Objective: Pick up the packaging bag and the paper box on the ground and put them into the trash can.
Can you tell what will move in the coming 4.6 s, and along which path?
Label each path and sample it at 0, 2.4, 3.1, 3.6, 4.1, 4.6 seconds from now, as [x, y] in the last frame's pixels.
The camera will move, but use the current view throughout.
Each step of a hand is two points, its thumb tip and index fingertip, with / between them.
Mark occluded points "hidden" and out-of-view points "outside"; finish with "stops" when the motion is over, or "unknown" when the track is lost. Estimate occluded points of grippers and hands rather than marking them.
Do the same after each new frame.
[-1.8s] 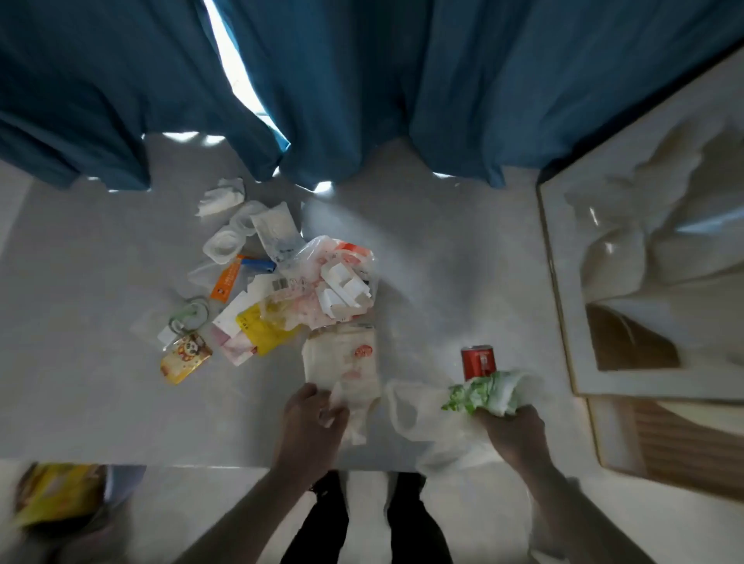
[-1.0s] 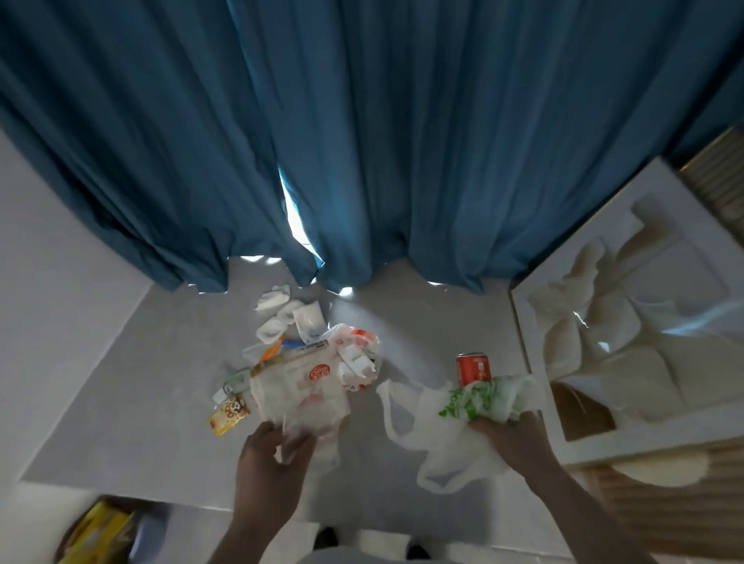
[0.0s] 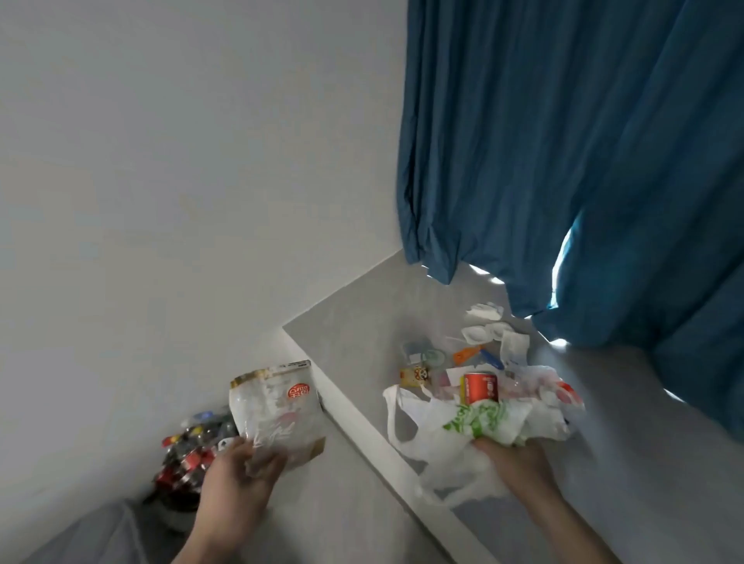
white snack pouch with red logo: [277, 409] [283, 399] [259, 403] [272, 409] [247, 416] hidden
white plastic bag with green print: [467, 430] [307, 433] [312, 428] [306, 417] [293, 427] [279, 394]
red soda can: [479, 390] [319, 416] [319, 414] [315, 402] [298, 404] [289, 419]
left hand: [289, 461]/[287, 452] [276, 403]/[273, 409] [257, 401]/[255, 401] [275, 393]/[274, 385] [270, 442]/[281, 417] [261, 401]/[265, 398]
right hand: [472, 442]/[484, 424] [304, 424]/[309, 427] [300, 432]/[316, 430] [301, 424]/[311, 418] [284, 425]/[288, 421] [279, 416]/[284, 420]

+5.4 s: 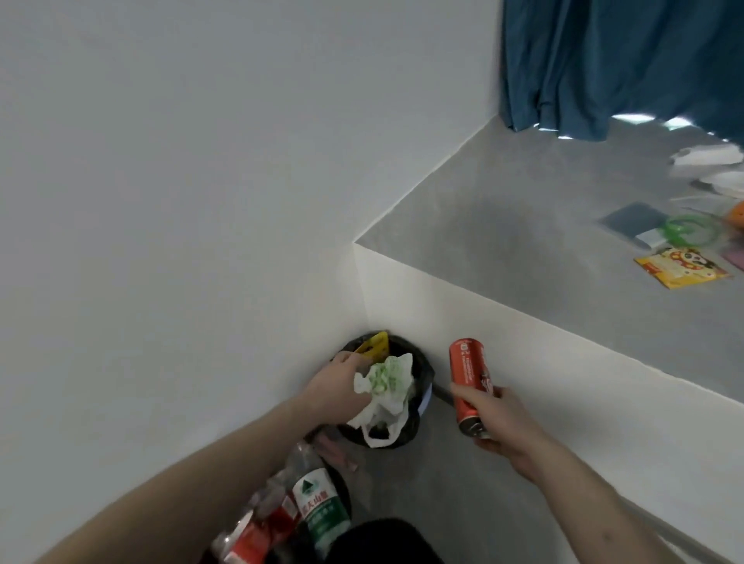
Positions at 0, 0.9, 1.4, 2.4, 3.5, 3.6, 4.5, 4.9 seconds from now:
white plastic bag with green print: [386, 391] [347, 402] [347, 402] [347, 402] [352, 395] [367, 389] [409, 363] [529, 165]
red soda can: [470, 384] [263, 471] [271, 492] [279, 498] [296, 508] stops
left hand: [370, 396]/[368, 362] outside/[163, 560] outside/[166, 538] [188, 562]/[173, 509] [326, 398]/[328, 383] [346, 394]/[345, 384] [409, 385]/[416, 381] [652, 227]/[594, 237]
right hand: [446, 387]/[466, 389] [252, 518]/[288, 471] [268, 540]/[297, 491] [262, 538]/[296, 464] [398, 432]/[403, 396] [435, 452]/[445, 411] [514, 475]/[532, 449] outside

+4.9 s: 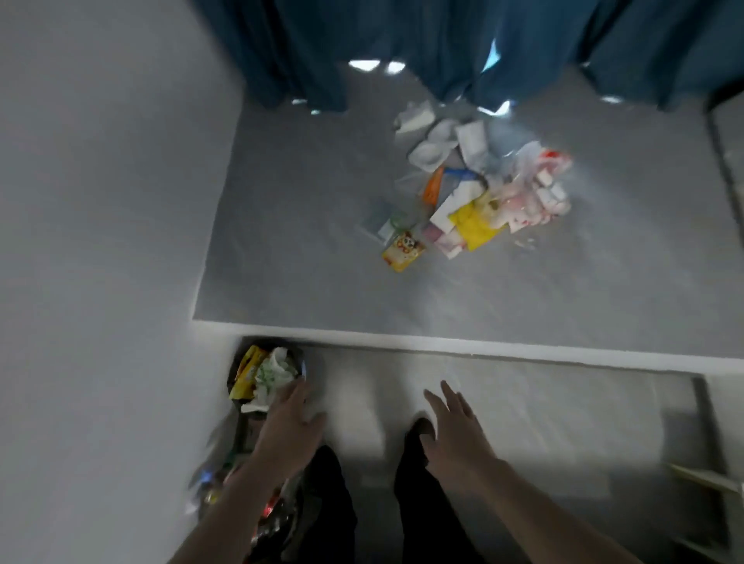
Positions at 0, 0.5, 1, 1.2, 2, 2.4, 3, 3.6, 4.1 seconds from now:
clear plastic bag with red print: [529, 188] [529, 188] [529, 188] [529, 188] [529, 188] [536, 186] [547, 240] [560, 233] [550, 253]
white paper box: [551, 192] [551, 192] [551, 192] [551, 192] [551, 192] [551, 192] [551, 192] [617, 232] [616, 245]
left hand: [323, 415]/[316, 389] [348, 324]/[344, 279] [424, 222]/[429, 185] [496, 180]/[495, 154] [580, 185]/[562, 169] [544, 209]/[541, 191] [521, 228]/[532, 220] [589, 224]/[532, 209] [545, 235]/[540, 227]
right hand: [425, 428]/[428, 386] [508, 330]/[516, 278] [592, 289]/[617, 242] [618, 258]/[646, 215] [692, 216]/[690, 186] [616, 229]/[623, 216] [547, 219]/[557, 230] [600, 220]/[629, 233] [604, 266]/[619, 246]

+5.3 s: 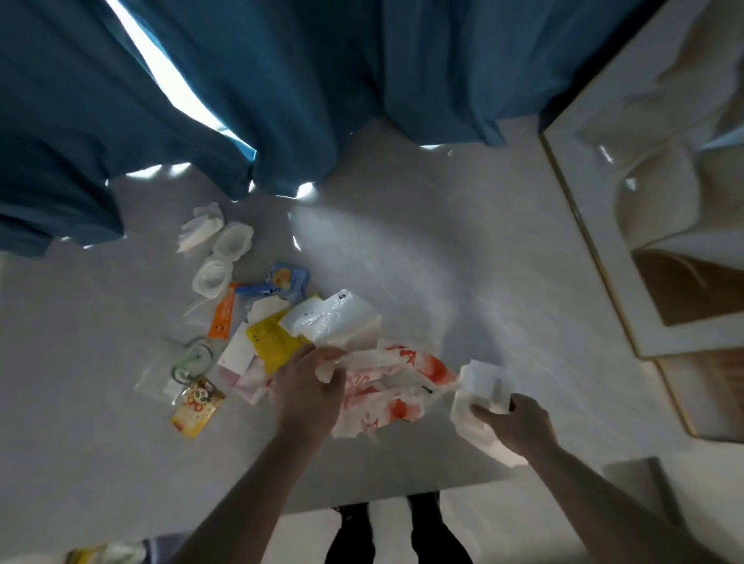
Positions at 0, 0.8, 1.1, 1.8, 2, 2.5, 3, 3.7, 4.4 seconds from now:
clear plastic bag with red print: [384, 387] hidden hidden hidden hidden hidden outside outside outside
white paper box: [486, 407] hidden hidden hidden hidden hidden hidden outside outside
long white mailer bag: [334, 320] outside hidden hidden hidden hidden outside outside outside
left hand: [338, 371]/[345, 356] outside outside unknown
right hand: [471, 405]/[498, 415] outside outside outside outside outside outside outside outside

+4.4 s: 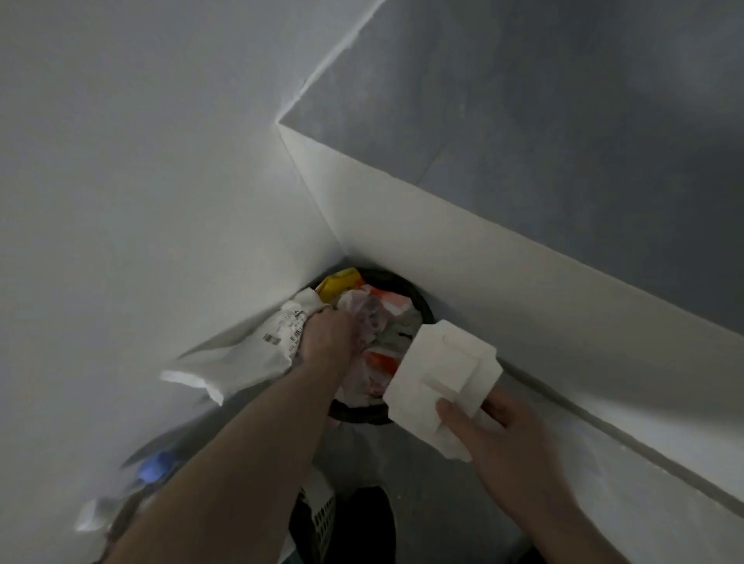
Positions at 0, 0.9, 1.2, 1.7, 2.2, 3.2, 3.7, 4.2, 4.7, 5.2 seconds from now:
clear plastic bag with red print: [374, 343] outside outside outside outside [274, 473] [294, 459] [296, 390] stops
white paper box: [443, 387] [530, 425] [514, 417] [494, 390] [473, 399] [406, 389] [353, 379] [362, 378] [368, 383] [364, 369]
long white mailer bag: [250, 352] [199, 380] [267, 351] [352, 312] [360, 343] stops
left hand: [343, 323]/[342, 323] [359, 382]/[350, 372] [382, 387]/[353, 398] [404, 380]/[399, 387] [356, 359]/[366, 304] [282, 406]/[300, 382] [268, 450]/[293, 409] [360, 430]/[365, 392] [352, 440]/[359, 382] outside/[301, 468]
right hand: [444, 402]/[447, 387] [530, 498]/[535, 479] [521, 473]/[523, 448] [499, 421]/[501, 391] [471, 432]/[475, 412] [404, 409]/[416, 393] [375, 422]/[380, 378] [410, 422]/[402, 381] [412, 439]/[428, 390] outside

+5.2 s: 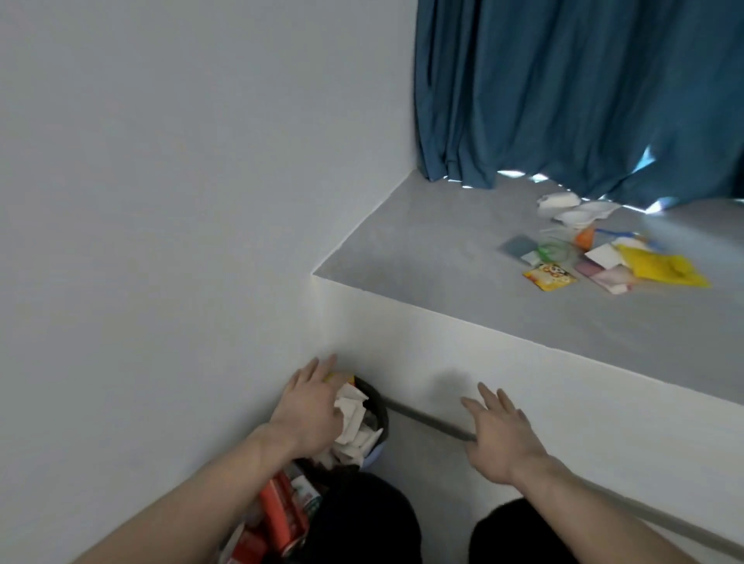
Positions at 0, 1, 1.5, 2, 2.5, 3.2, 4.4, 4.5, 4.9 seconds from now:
left hand: [334, 409]/[348, 369] [451, 451]/[445, 393] [591, 294]/[568, 248] outside/[736, 8] [717, 42]/[685, 35] outside/[731, 70] [667, 263]/[624, 218] [662, 277]/[622, 227] [653, 295]/[618, 247]
right hand: [474, 440]/[465, 391] [532, 478]/[550, 426] outside outside outside outside outside [733, 236]/[720, 229] [654, 268]/[649, 243]

